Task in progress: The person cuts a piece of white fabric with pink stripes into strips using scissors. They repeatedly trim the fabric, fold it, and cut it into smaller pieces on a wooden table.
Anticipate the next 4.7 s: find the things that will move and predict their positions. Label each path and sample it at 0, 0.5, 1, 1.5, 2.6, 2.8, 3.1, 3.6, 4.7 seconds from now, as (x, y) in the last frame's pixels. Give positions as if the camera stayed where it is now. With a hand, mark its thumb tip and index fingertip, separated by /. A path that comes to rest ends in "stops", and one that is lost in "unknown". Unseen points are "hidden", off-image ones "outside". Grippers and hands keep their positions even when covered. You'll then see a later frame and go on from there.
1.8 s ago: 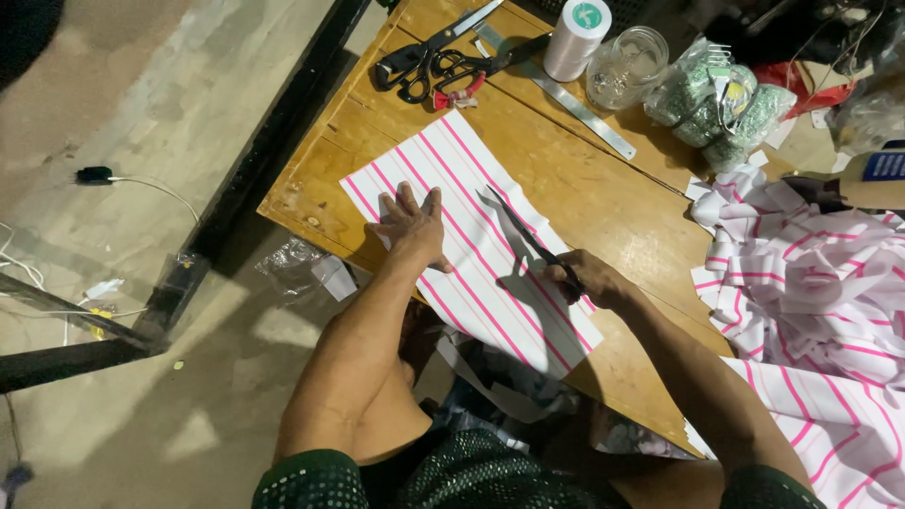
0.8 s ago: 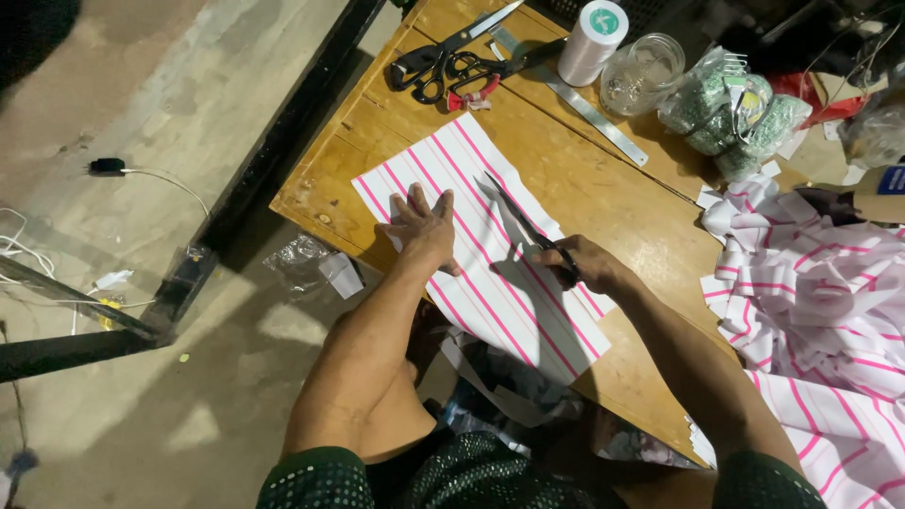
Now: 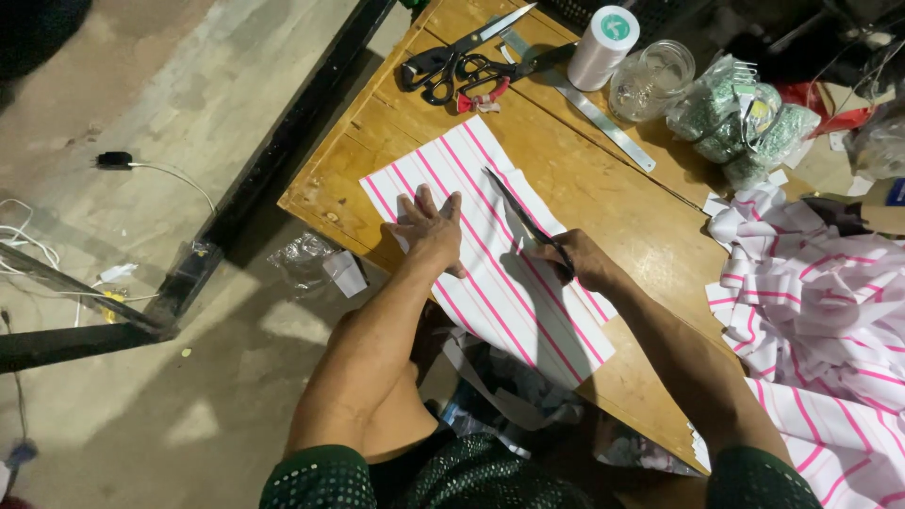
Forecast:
black tailor's scissors: (542, 236) (535, 228) (525, 217) (516, 207) (502, 186) (500, 182) (541, 227) (680, 310) (722, 369)
left hand: (462, 276)/(454, 197) (462, 278)/(455, 197) (463, 276)/(455, 198) (462, 278)/(454, 198) (460, 277)/(455, 199) (460, 278)/(455, 198) (460, 264)/(445, 189) (571, 249)/(546, 200) (605, 283)/(601, 251)
right hand: (528, 252)/(548, 268) (523, 246)/(543, 260) (520, 234)/(533, 248) (505, 221)/(519, 236) (492, 198)/(508, 217) (491, 194)/(507, 211) (531, 246)/(550, 259) (659, 332)/(667, 350) (700, 387)/(711, 406)

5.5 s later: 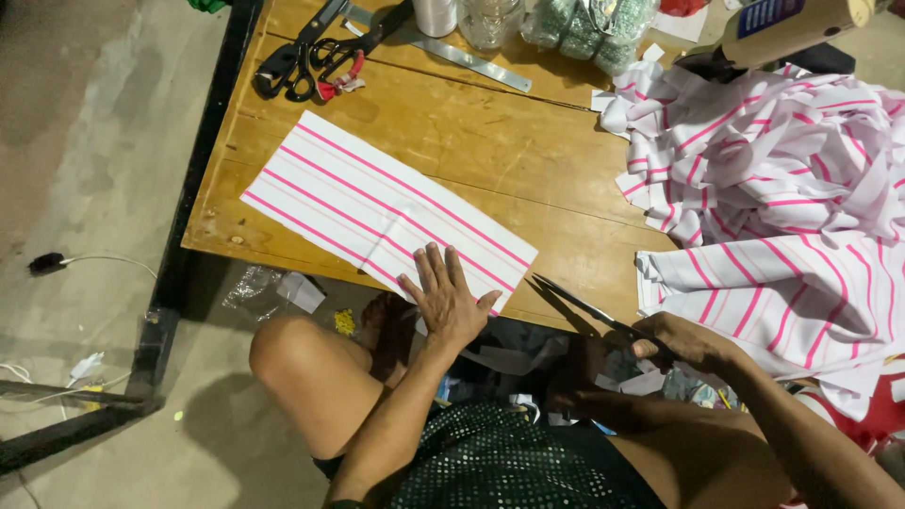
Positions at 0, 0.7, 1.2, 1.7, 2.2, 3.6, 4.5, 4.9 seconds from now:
black tailor's scissors: (608, 321) (585, 311) (574, 302) (577, 303) (575, 302) (564, 300) (537, 282) (517, 273)
right hand: (621, 351)/(640, 357) (596, 343)/(612, 344) (580, 331)/(599, 337) (583, 328)/(595, 333) (576, 329)/(590, 335) (568, 327)/(588, 332) (549, 305)/(565, 313) (514, 296)/(537, 302)

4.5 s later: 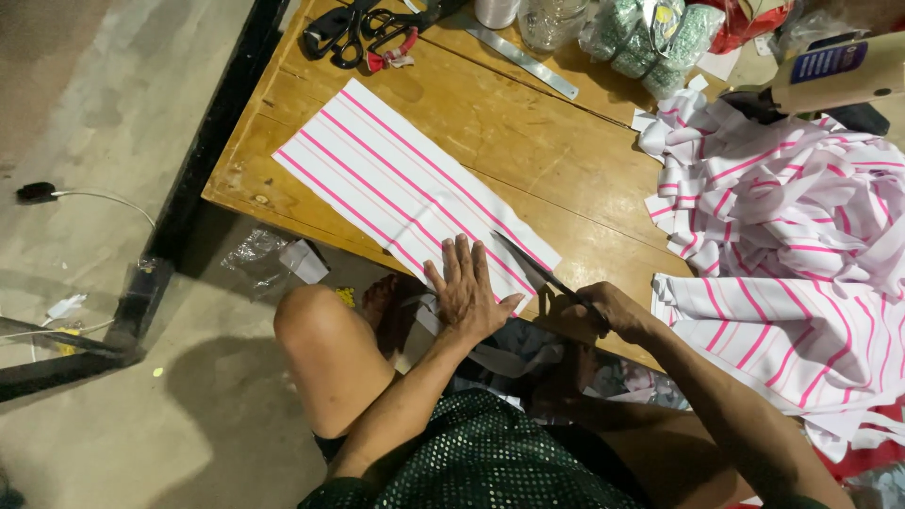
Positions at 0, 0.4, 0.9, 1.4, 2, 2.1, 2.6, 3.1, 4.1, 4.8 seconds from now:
black tailor's scissors: (559, 286) (545, 274) (536, 265) (528, 257) (522, 252) (522, 251) (523, 251) (509, 238) (486, 224) (476, 212)
left hand: (520, 298)/(477, 243) (520, 300)/(479, 243) (518, 305)/(480, 242) (513, 310)/(479, 244) (520, 299)/(483, 248) (510, 297)/(481, 251) (423, 238)/(386, 180) (424, 251)/(388, 192) (424, 259)/(402, 191) (422, 267)/(414, 199)
right hand: (569, 310)/(582, 320) (540, 296)/(560, 306) (536, 287)/(556, 295) (523, 281)/(544, 289) (525, 276)/(542, 282) (526, 274)/(540, 281) (520, 272)/(541, 280) (504, 260)/(530, 269) (480, 247)/(507, 257) (468, 233)/(491, 242)

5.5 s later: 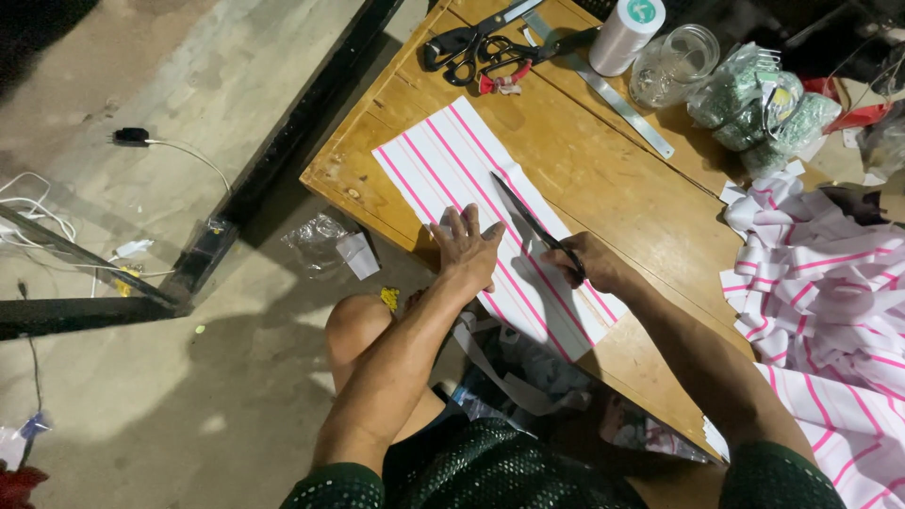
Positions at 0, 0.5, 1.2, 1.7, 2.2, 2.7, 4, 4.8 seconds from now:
black tailor's scissors: (547, 238) (534, 221) (519, 201) (512, 192) (508, 191) (500, 180) (535, 176) (779, 351)
white fabric panel with pink stripes: (491, 230) (488, 231) (486, 233) (485, 231) (483, 231) (482, 232) (486, 232) (514, 245)
left hand: (490, 292)/(500, 228) (491, 292)/(501, 227) (489, 293)/(496, 240) (490, 293)/(497, 237) (487, 295)/(497, 239) (488, 295)/(497, 235) (490, 289)/(493, 241) (528, 204)/(525, 193)
right hand: (540, 256)/(557, 268) (529, 237)/(544, 253) (510, 218)/(527, 235) (506, 208)/(522, 223) (500, 211)/(519, 227) (495, 196)/(510, 210) (525, 199)/(542, 217) (753, 360)/(751, 385)

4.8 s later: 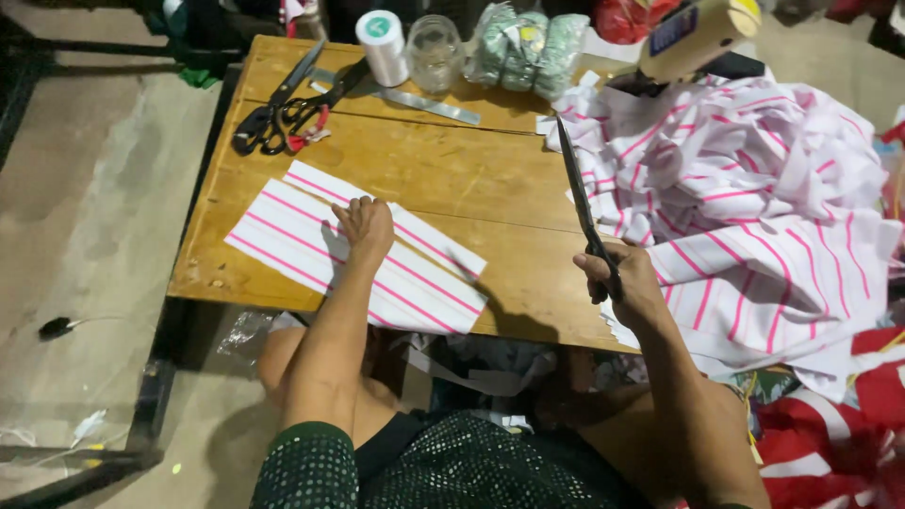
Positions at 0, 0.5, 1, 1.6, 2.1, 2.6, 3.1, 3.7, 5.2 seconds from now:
black tailor's scissors: (591, 238) (655, 232) (597, 241) (522, 261) (521, 304) (566, 320) (532, 303) (526, 303) (480, 284)
white fabric panel with pink stripes: (356, 260) (356, 260) (361, 260) (361, 247) (352, 238) (347, 235) (341, 232) (339, 231) (336, 237)
narrow pink-striped fabric strip: (385, 216) (583, 149) hidden hidden hidden hidden hidden hidden hidden
left hand: (382, 219)/(376, 211) (580, 123)/(580, 110) (402, 250)/(373, 224) (393, 223)/(361, 199) (475, 307)/(463, 299) (468, 297)/(465, 301) stops
right hand: (575, 257)/(589, 277) (630, 243)/(634, 268) (579, 262)/(593, 284) (518, 294)/(542, 305) (528, 331)/(551, 334) (581, 348)/(600, 351) (538, 333)/(556, 333) (536, 330)/(557, 335) (487, 307)/(512, 312)

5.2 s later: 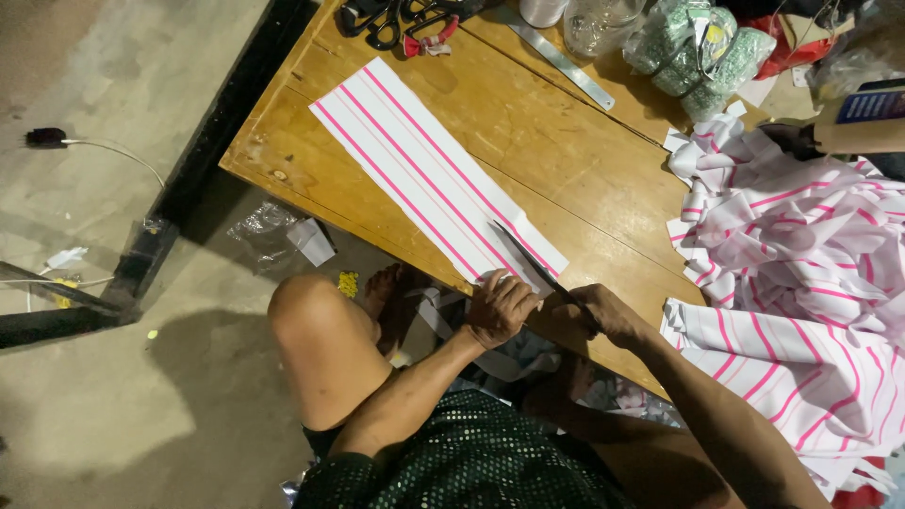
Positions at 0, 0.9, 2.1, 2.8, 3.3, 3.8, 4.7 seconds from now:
black tailor's scissors: (553, 283) (534, 258) (508, 232) (507, 234) (493, 217) (485, 208) (468, 185)
white fabric panel with pink stripes: (437, 181) (434, 181) (431, 185) (439, 201) stops
left hand: (541, 298)/(534, 300) (534, 297)/(528, 307) (540, 302)/(529, 308) (416, 196)/(366, 154) stops
right hand: (554, 310)/(575, 324) (526, 281)/(549, 294) (505, 252)/(522, 261) (498, 255)/(518, 266) (490, 239)/(509, 250) (481, 229)/(502, 240) (465, 202)/(483, 215)

